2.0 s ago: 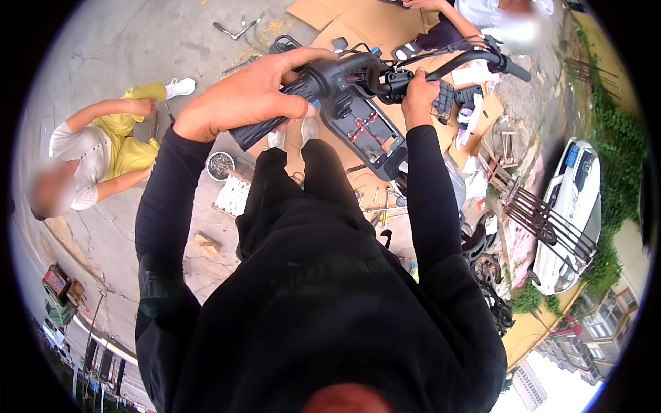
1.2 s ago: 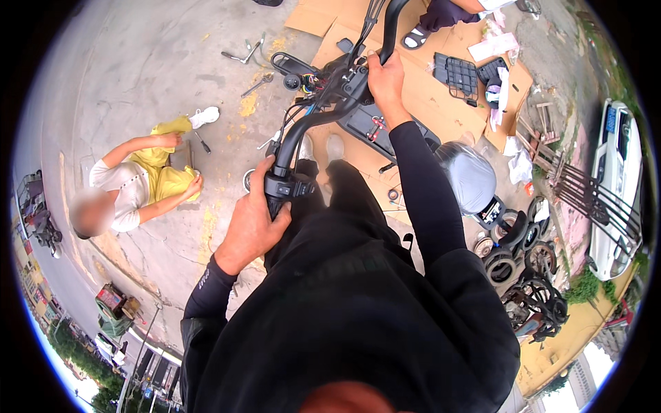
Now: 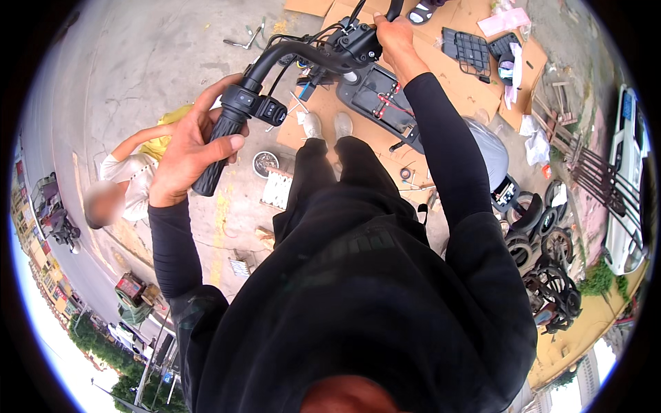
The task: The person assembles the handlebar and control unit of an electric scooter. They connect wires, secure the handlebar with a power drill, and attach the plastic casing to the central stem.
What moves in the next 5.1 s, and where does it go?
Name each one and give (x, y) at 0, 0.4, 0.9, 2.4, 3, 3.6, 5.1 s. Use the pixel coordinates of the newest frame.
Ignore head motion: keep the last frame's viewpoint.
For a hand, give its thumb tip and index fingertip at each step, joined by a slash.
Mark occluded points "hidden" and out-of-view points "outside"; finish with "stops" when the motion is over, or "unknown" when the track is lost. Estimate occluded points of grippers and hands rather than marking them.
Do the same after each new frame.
black scooter handlebar: (357, 45) (355, 38) (354, 35) (347, 37) (348, 35) (348, 36) (347, 41)
left hand: (243, 140)/(241, 78) (226, 121)/(224, 74) (220, 116)/(223, 72) (223, 129)/(223, 87) (230, 132)/(226, 87) (225, 130)/(223, 81) (244, 155)/(232, 103)
right hand: (374, 13)/(377, 23) (370, 5)/(373, 18) (374, 2)/(376, 9) (363, 2)/(369, 12) (365, 2)/(370, 12) (368, 3)/(371, 13) (356, 4)/(359, 13)

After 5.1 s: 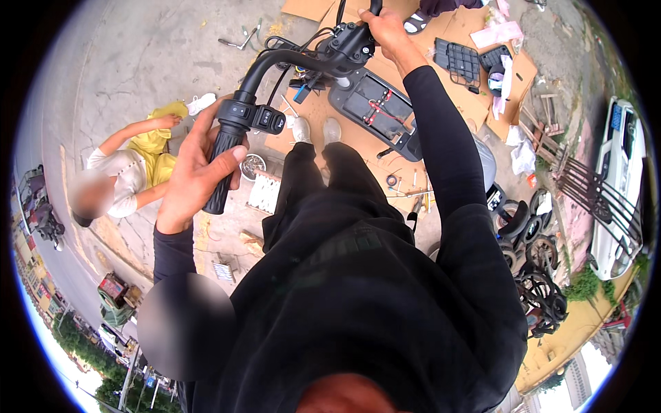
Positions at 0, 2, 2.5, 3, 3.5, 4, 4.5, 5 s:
black scooter handlebar: (349, 45) (330, 49) (309, 42) (294, 50) (284, 73) (293, 66) (313, 64) (312, 69)
black plastic stem casing: (318, 76) (326, 76) (333, 58) (333, 59) (332, 59) (328, 65) (333, 63) (331, 60)
left hand: (244, 150)/(233, 98) (220, 147)/(213, 92) (260, 94)/(246, 69) (268, 78)/(243, 72) (283, 71)/(281, 73) (300, 72)/(302, 63) (322, 69)/(313, 59) (320, 78)/(304, 52)
right hand: (358, 11)/(360, 19) (342, 78)/(350, 62) (325, 86)/(343, 69) (339, 79)/(341, 72) (329, 83)/(337, 75) (340, 79)/(339, 77) (341, 70)/(337, 76) (334, 69)/(332, 74)

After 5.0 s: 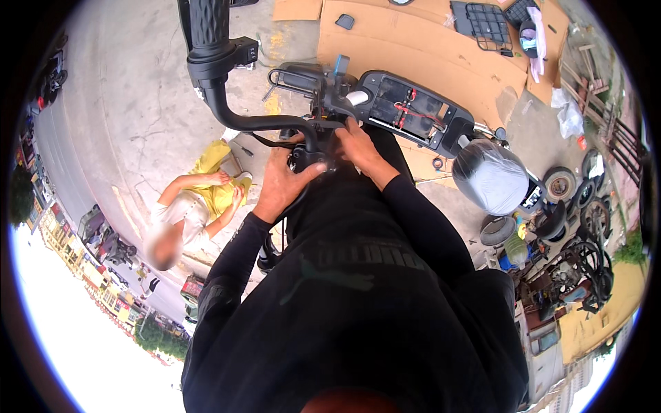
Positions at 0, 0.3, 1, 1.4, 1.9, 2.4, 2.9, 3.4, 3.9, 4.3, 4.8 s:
black scooter handlebar: (312, 157) (315, 158) (322, 158) (321, 152) (340, 148) (348, 139) (345, 141) (343, 142) (355, 137) (361, 145) (364, 146)
left hand: (322, 167)/(299, 135) (319, 168)/(308, 143) (327, 171)/(325, 153) (327, 164)/(326, 151) (345, 162)/(334, 146) (355, 150)/(345, 131) (332, 158)/(327, 120) (320, 153)/(323, 138) (318, 146)/(335, 150) (337, 139)/(329, 128) (336, 150)/(328, 135)
right hand: (338, 127)/(341, 121) (340, 130)/(343, 121) (334, 129)/(345, 125) (334, 128)/(343, 124) (377, 141)/(373, 134) (361, 158)/(369, 133) (348, 138)/(357, 132) (345, 133)/(354, 121) (353, 130)/(364, 119) (360, 137)/(369, 123) (372, 148)/(370, 126)

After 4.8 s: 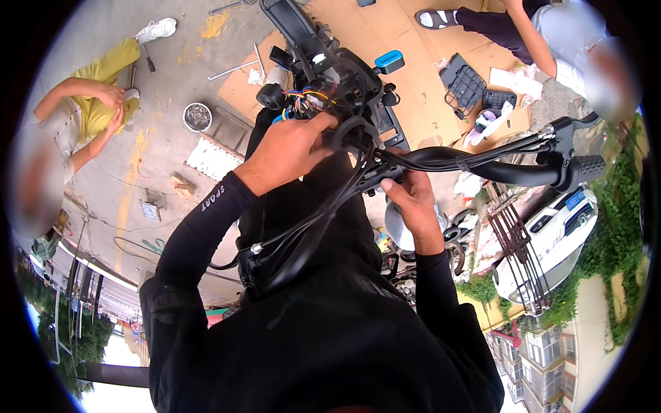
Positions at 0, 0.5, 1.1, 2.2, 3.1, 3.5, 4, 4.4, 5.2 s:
black scooter handlebar: (376, 176) (376, 178) (376, 178) (387, 189) (354, 199) (372, 171) stops
black plastic stem casing: (356, 105) (356, 105) (357, 99) (344, 96) stops
left hand: (327, 151)/(330, 129) (324, 138)/(320, 120) (322, 128)/(319, 113) (258, 235)/(253, 201) (252, 295)/(230, 278) (216, 264)/(200, 244) (185, 213)/(185, 211) (133, 194)/(133, 188) (88, 75)/(91, 70)
right hand: (384, 183)/(387, 153) (390, 150)/(388, 128) (367, 133)/(380, 127) (368, 158)/(363, 146) (295, 240)/(302, 214) (295, 221)/(303, 201) (350, 202)/(347, 204) (292, 189)/(293, 185) (210, 163)/(208, 167)

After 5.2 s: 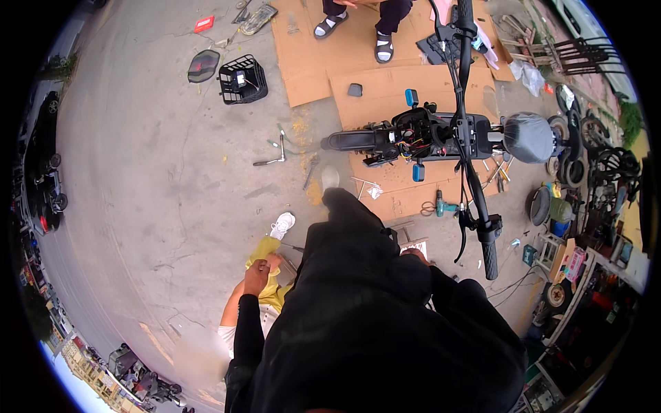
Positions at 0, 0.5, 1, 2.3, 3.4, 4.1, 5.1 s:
black plastic stem casing: (418, 134) (418, 134) (418, 134) (424, 131) (439, 127) (439, 129) (438, 137)
left hand: (266, 263)/(264, 261) (226, 182)/(226, 184) (274, 72)/(272, 73) (438, 141)/(446, 138) (468, 136)/(468, 144) (466, 138)/(464, 141) (475, 120)/(463, 133)
right hand: (398, 257)/(399, 261) (378, 229)/(380, 227) (382, 169)/(409, 190) (420, 147)/(433, 154) (445, 150)/(455, 150) (446, 146)/(466, 147) (439, 150)/(464, 146)

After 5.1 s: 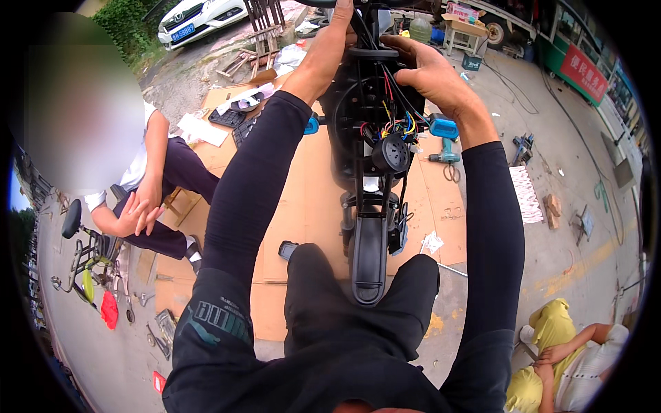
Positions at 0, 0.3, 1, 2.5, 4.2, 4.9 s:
left hand: outside/(362, 36) (332, 7)/(351, 28) (368, 88)/(363, 49) (362, 80)/(367, 44) (354, 83)/(369, 57) (372, 56)/(361, 49)
right hand: (398, 76)/(383, 39) (374, 60)/(388, 37) (395, 61)/(401, 55) (379, 72)/(387, 50) (400, 69)/(398, 54) (404, 50)/(384, 48)

